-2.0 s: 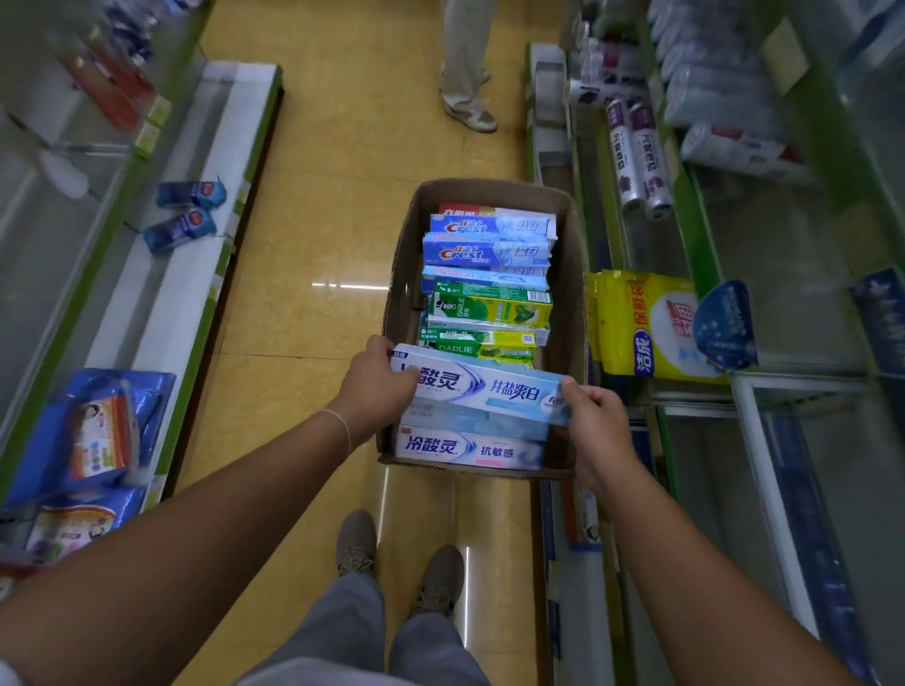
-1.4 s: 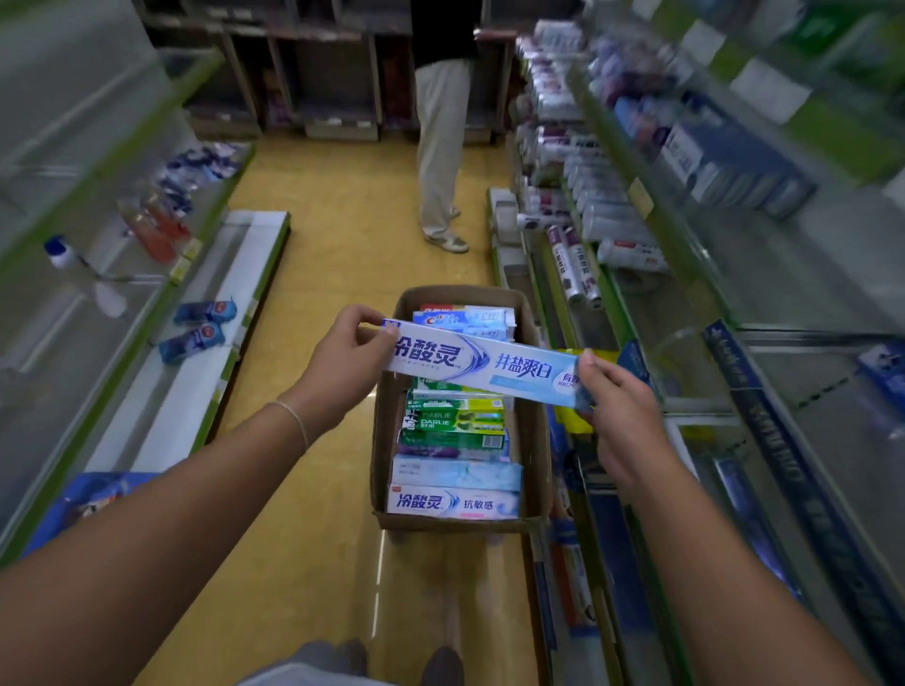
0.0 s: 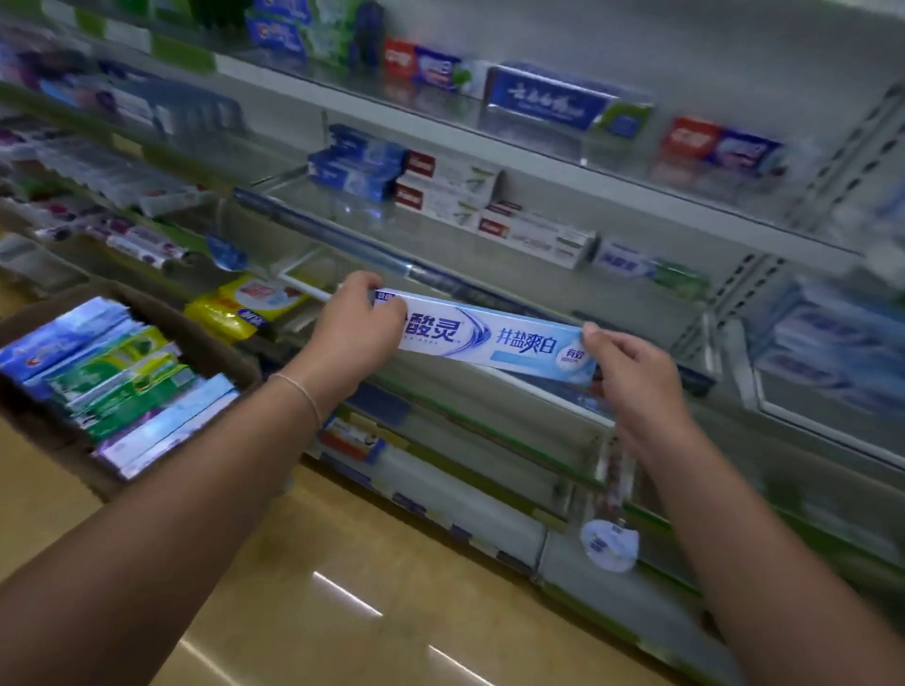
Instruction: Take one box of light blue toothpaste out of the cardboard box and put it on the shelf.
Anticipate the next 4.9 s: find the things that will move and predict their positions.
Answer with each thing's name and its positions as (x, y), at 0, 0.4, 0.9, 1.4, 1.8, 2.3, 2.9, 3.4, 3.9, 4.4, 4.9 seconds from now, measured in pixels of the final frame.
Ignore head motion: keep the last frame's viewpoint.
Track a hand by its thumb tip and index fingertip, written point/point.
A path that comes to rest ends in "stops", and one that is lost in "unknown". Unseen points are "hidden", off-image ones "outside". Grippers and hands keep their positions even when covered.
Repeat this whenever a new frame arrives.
light blue and white toothpaste box: (484, 338) (806, 422) outside outside outside outside outside hidden hidden hidden hidden
left hand: (397, 290)/(382, 273) (672, 352)/(663, 360) (885, 394)/(863, 389) (858, 332)/(852, 334) (850, 320)/(851, 331) (816, 322)/(796, 314) (669, 326)/(642, 320) (371, 334)/(352, 330) outside outside (70, 365)/(56, 375)
right hand: (580, 325)/(573, 340) (878, 412)/(855, 414) outside outside outside outside (752, 333)/(742, 311) (480, 306)/(478, 284) (207, 287)/(213, 264) (144, 296)/(149, 283) (183, 315)/(186, 312)

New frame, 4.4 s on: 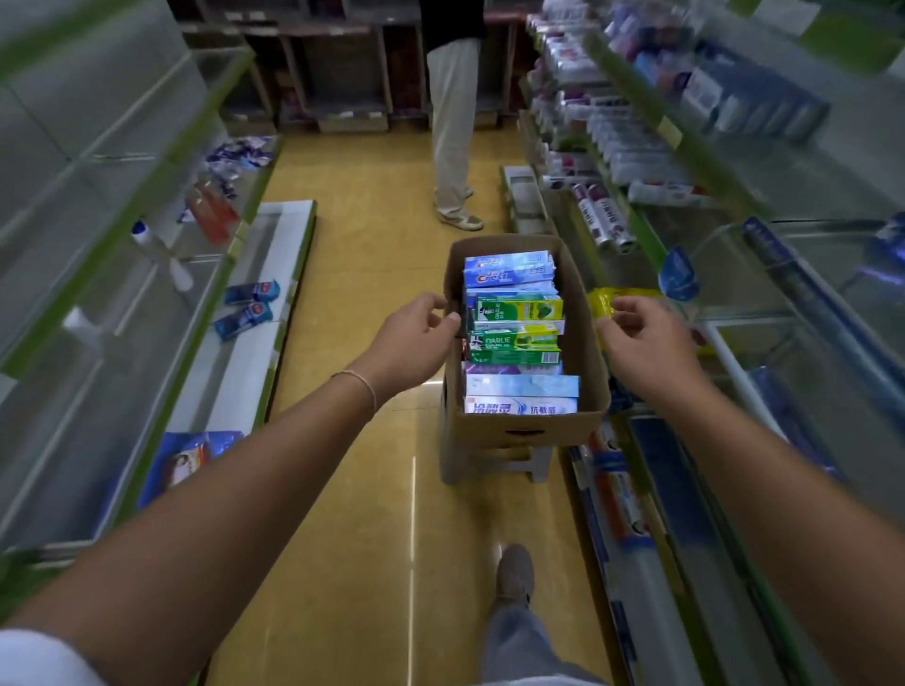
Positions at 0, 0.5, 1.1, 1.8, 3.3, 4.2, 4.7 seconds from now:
light blue toothpaste box with a man's portrait: (522, 385) (522, 385) (523, 381) (526, 369) (557, 266) (602, 290) (828, 466)
left hand: (457, 306)/(450, 297) (502, 315)/(489, 313) (480, 369)/(472, 378) (466, 350)/(465, 357) (494, 213)/(502, 224) (529, 200)/(520, 216) (746, 307)/(715, 317)
right hand: (599, 315)/(610, 299) (601, 322)/(604, 318) (583, 374)/(587, 373) (575, 362)/(575, 364) (628, 259)/(619, 248) (713, 304)/(720, 296) outside

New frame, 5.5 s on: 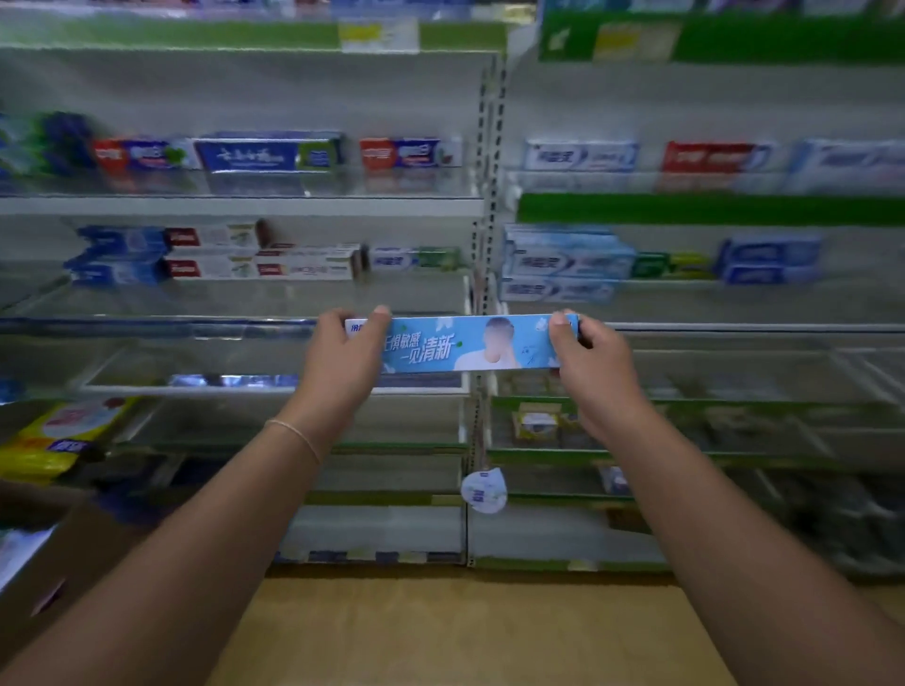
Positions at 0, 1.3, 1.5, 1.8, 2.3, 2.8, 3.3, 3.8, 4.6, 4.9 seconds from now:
light blue toothpaste box with a man's portrait: (462, 342) (750, 264) (746, 271) (756, 271) (791, 318) (789, 346) (736, 311) (868, 218) outside outside
left hand: (380, 302)/(363, 313) (693, 214)/(666, 221) (693, 226)/(666, 234) (699, 231)/(679, 243) (732, 291)/(701, 310) (712, 320)/(691, 346) (629, 268)/(601, 300) (753, 150)/(687, 203) outside outside
right hand: (554, 310)/(540, 333) (852, 257)/(830, 267) (839, 262)/(820, 273) (842, 259)/(827, 273) (864, 290)/(858, 305) (860, 303)/(854, 315) (840, 260)/(831, 295) outside outside outside

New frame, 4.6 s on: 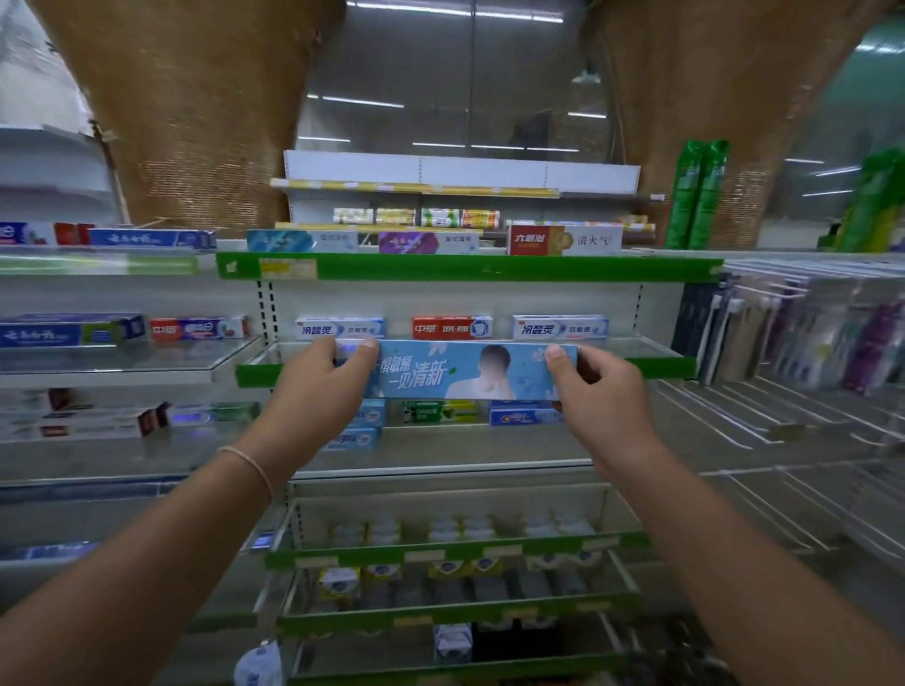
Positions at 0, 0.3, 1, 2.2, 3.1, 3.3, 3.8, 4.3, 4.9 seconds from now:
light blue toothpaste box with a man's portrait: (457, 371) (493, 378) (399, 402) (55, 523) (12, 540) outside outside outside (47, 591)
left hand: (371, 333)/(353, 372) (413, 342)/(398, 380) (325, 391)/(314, 396) outside outside outside outside outside outside
right hand: (550, 346)/(545, 374) (579, 356)/(570, 374) (483, 378)/(474, 387) (187, 482)/(173, 488) (90, 547)/(134, 496) (45, 556)/(83, 506) outside/(17, 492) outside/(6, 527) (131, 615)/(128, 570)

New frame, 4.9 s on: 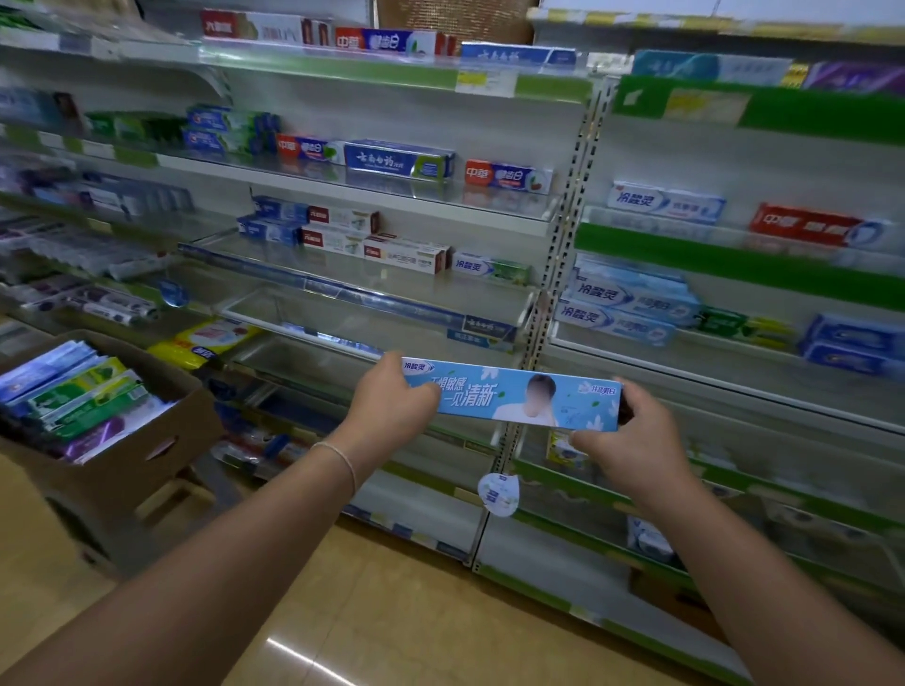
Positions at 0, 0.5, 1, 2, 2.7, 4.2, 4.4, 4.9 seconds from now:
light blue toothpaste box with a man's portrait: (511, 395) (666, 476) (870, 507) outside outside outside outside outside
left hand: (429, 379)/(417, 368) (577, 454)/(562, 437) (763, 469)/(740, 444) (832, 377)/(802, 354) outside outside outside outside
right hand: (572, 439)/(589, 403) (739, 519)/(760, 464) outside outside outside outside outside outside

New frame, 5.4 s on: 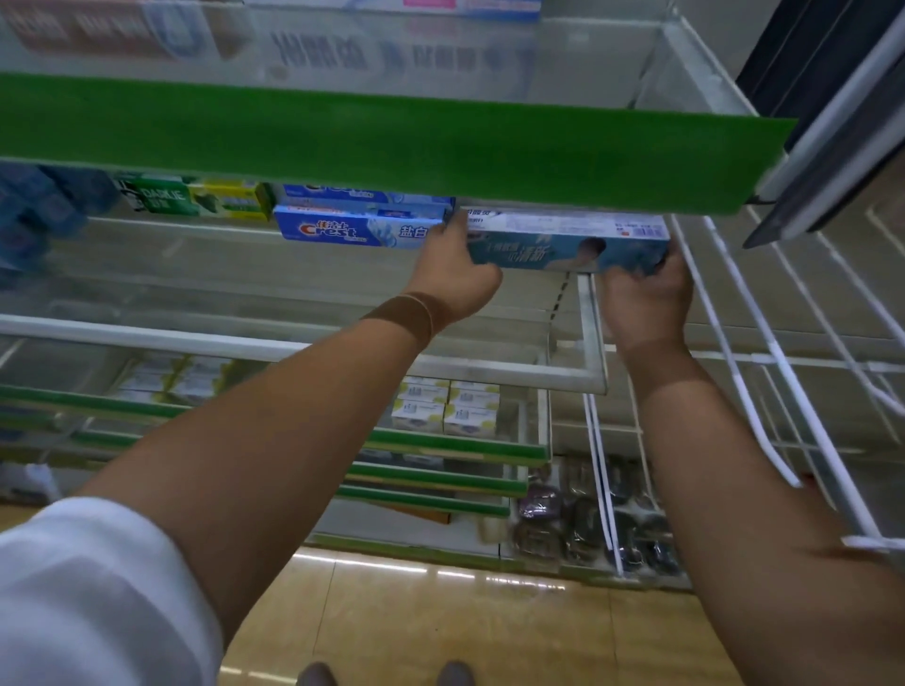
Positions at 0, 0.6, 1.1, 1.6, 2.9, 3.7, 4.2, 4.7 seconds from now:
left hand: (492, 270)/(470, 221) (463, 262)/(455, 223) (383, 263)/(386, 230) (222, 333)/(233, 288) unknown
right hand: (604, 266)/(638, 238) (587, 285)/(657, 241) (551, 283)/(575, 240) (472, 341)/(495, 290) outside outside outside outside

